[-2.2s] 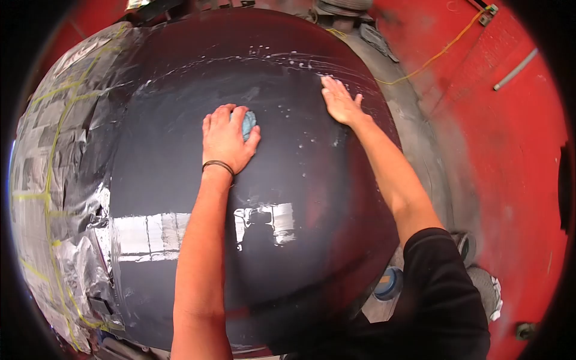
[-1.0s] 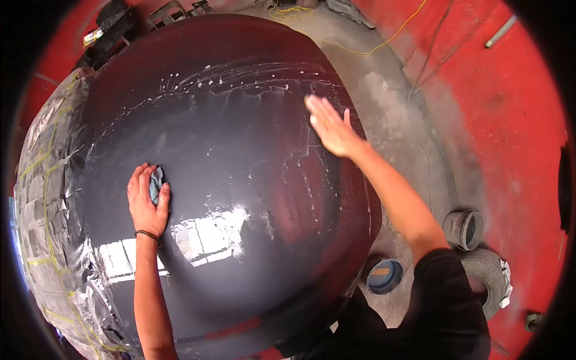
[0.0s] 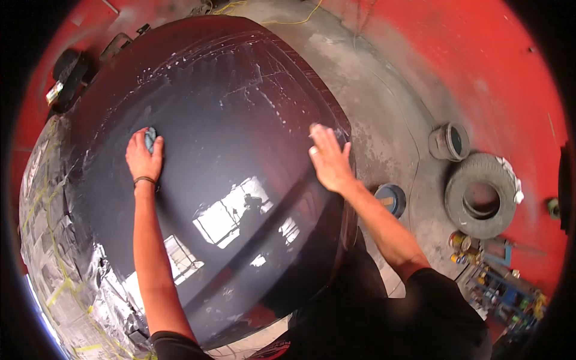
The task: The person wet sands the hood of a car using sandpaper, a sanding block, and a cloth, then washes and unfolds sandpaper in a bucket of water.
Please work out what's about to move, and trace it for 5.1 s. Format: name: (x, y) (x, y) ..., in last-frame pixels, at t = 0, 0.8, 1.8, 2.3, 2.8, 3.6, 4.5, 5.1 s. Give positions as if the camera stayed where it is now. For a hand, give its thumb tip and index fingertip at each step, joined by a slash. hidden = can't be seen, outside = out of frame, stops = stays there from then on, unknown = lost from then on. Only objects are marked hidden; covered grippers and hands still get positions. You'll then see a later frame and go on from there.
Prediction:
light blue cloth: (149, 139) (145, 194) (152, 191) stops
sanding block wrapped in gray sandpaper: (320, 135) (330, 155) (277, 188) (295, 155) (296, 169) (298, 168) (328, 121) (325, 147)
left hand: (158, 139)/(146, 130) (187, 203)/(177, 190) (280, 202)/(285, 174) (304, 174)/(306, 148) (306, 183)/(307, 156) (308, 185)/(310, 159) (333, 139)/(332, 120) (329, 169)/(331, 149)
right hand: (312, 151)/(315, 130) (354, 140)/(332, 137) (382, 258)/(374, 249) (389, 283)/(382, 277) (436, 357)/(425, 358) (461, 313)/(453, 318) (361, 153)/(361, 145) (338, 154)/(352, 141)

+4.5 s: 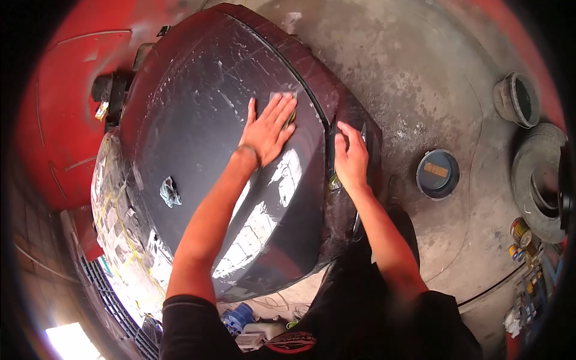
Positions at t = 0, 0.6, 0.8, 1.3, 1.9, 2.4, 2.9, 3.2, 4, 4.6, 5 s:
sanding block wrapped in gray sandpaper: (284, 107) (278, 141) (293, 112) (299, 107) (315, 165) (299, 165) (312, 121) (307, 138) (312, 265) (441, 242) (288, 219)
left hand: (293, 128)/(294, 102) (282, 167)/(289, 140) (297, 129)/(303, 104) (313, 132)/(311, 105) (327, 191)/(325, 159) (312, 186)/(315, 155) (323, 130)/(314, 105) (320, 159)/(318, 126) (295, 256)/(308, 246) outside outside
right hand: (339, 136)/(341, 123) (329, 131)/(347, 114) (329, 131)/(346, 114) (328, 131)/(345, 113) (342, 131)/(346, 113) (329, 131)/(346, 113) (330, 131)/(348, 114) (329, 130)/(346, 113) (303, 267)/(303, 252) (437, 247)/(440, 239) (272, 220)/(286, 189)

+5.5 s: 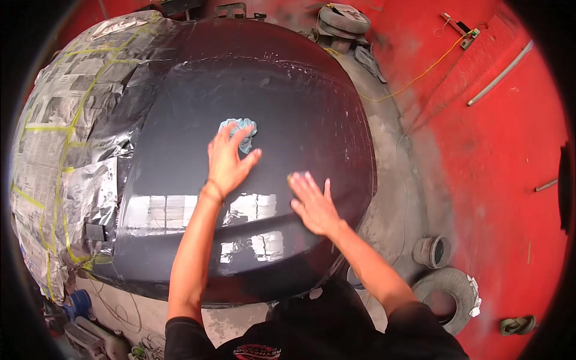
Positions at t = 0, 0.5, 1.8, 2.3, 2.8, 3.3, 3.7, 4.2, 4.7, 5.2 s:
light blue cloth: (239, 131) (292, 116) (257, 133) (258, 133) (257, 132) (256, 133) (255, 134) (253, 135) stops
sanding block wrapped in gray sandpaper: (295, 182) (301, 120) (283, 73) (300, 84) (317, 100) (327, 100) (337, 107) (347, 99) (353, 96) (357, 108)
left hand: (258, 152)/(250, 128) (295, 114)/(294, 108) (264, 129)/(254, 120) stops
right hand: (294, 203)/(293, 179) (302, 134)/(300, 118) (287, 81)/(280, 72) (304, 93)/(298, 82) (322, 109)/(315, 97) (332, 108)/(325, 98) (342, 116)/(336, 105) (348, 107)/(346, 98) (353, 102)/(351, 96) (358, 116)/(357, 108)

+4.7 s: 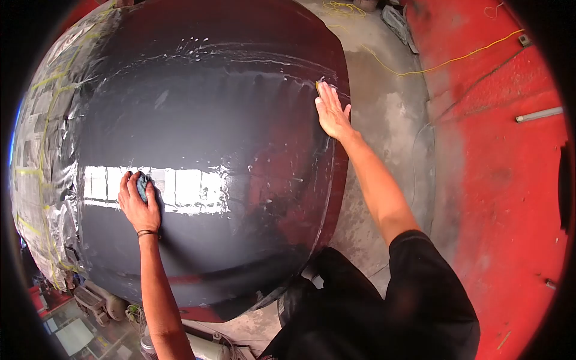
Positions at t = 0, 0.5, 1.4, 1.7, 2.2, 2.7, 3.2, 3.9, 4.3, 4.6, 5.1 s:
light blue cloth: (143, 186) (144, 185) (119, 232) (103, 249) (102, 250) (103, 251) (104, 256) (106, 250) (107, 251) (108, 251) (118, 237)
sanding block wrapped in gray sandpaper: (321, 88) (323, 111) (185, 254) (179, 220) (129, 232) (138, 271) (160, 278) (183, 275) (183, 275) (136, 271) (171, 268)
left hand: (147, 184)/(137, 173) (148, 182)/(138, 172) (119, 236)/(119, 233) (105, 249)/(97, 244) (105, 252)/(97, 247) (106, 254)/(97, 249) (110, 258)/(99, 253) (114, 256)/(101, 245) (114, 258)/(101, 246) (114, 258)/(103, 246) (124, 242)/(115, 230)
right hand: (318, 101)/(321, 86) (319, 128)/(324, 110) (191, 271)/(184, 250) (182, 237)/(180, 214) (138, 247)/(129, 226) (152, 286)/(139, 269) (172, 295)/(159, 276) (185, 287)/(181, 267) (184, 285)/(182, 265) (140, 287)/(138, 269) (179, 283)/(169, 265)

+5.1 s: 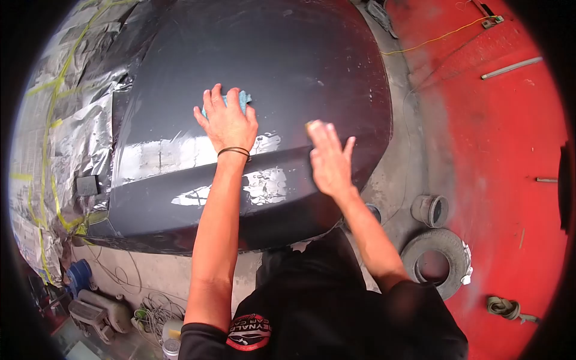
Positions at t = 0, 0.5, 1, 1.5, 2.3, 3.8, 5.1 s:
light blue cloth: (236, 101) (248, 89) (250, 88) (250, 89) (238, 89) (238, 92) (244, 90)
sanding block wrapped in gray sandpaper: (314, 129) (345, 92) (327, 92) (345, 119) (365, 100) hidden (386, 112)
left hand: (245, 106)/(236, 90) (252, 93)/(243, 80) (253, 92)/(244, 78) (252, 92)/(245, 78) (241, 89)/(231, 77) (242, 92)/(232, 79) (248, 88)/(239, 75)
right hand: (317, 152)/(312, 126) (344, 109)/(344, 89) (335, 111)/(326, 91) (354, 135)/(343, 117) (369, 116)/(363, 100) (340, 159)/(329, 142) (385, 123)/(384, 110)

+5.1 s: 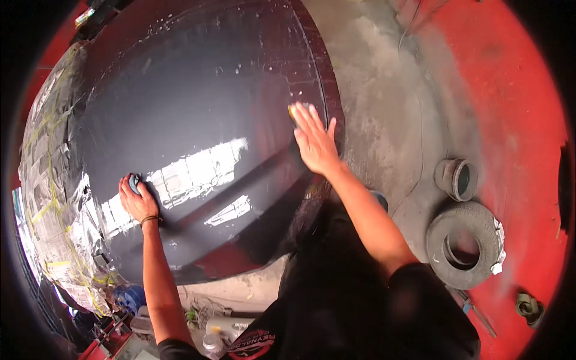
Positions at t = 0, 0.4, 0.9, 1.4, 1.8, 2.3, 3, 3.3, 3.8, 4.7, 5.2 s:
light blue cloth: (135, 183) (139, 137) (141, 129) stops
sanding block wrapped in gray sandpaper: (296, 112) (306, 110) (293, 43) (261, 19) (230, 31) (199, 26) (149, 76) (148, 44) (187, 21) (230, 14) (240, 12)
left hand: (136, 180)/(126, 173) (142, 136)/(131, 132) (144, 126)/(133, 122) stops
right hand: (297, 131)/(295, 109) (305, 129)/(305, 106) (297, 55)/(293, 41) (269, 29)/(260, 19) (241, 39)/(229, 30) (208, 30)/(199, 23) (155, 84)/(146, 77) (151, 51)/(148, 44) (189, 29)/(187, 19) (233, 24)/(232, 14) (242, 22)/(241, 13)

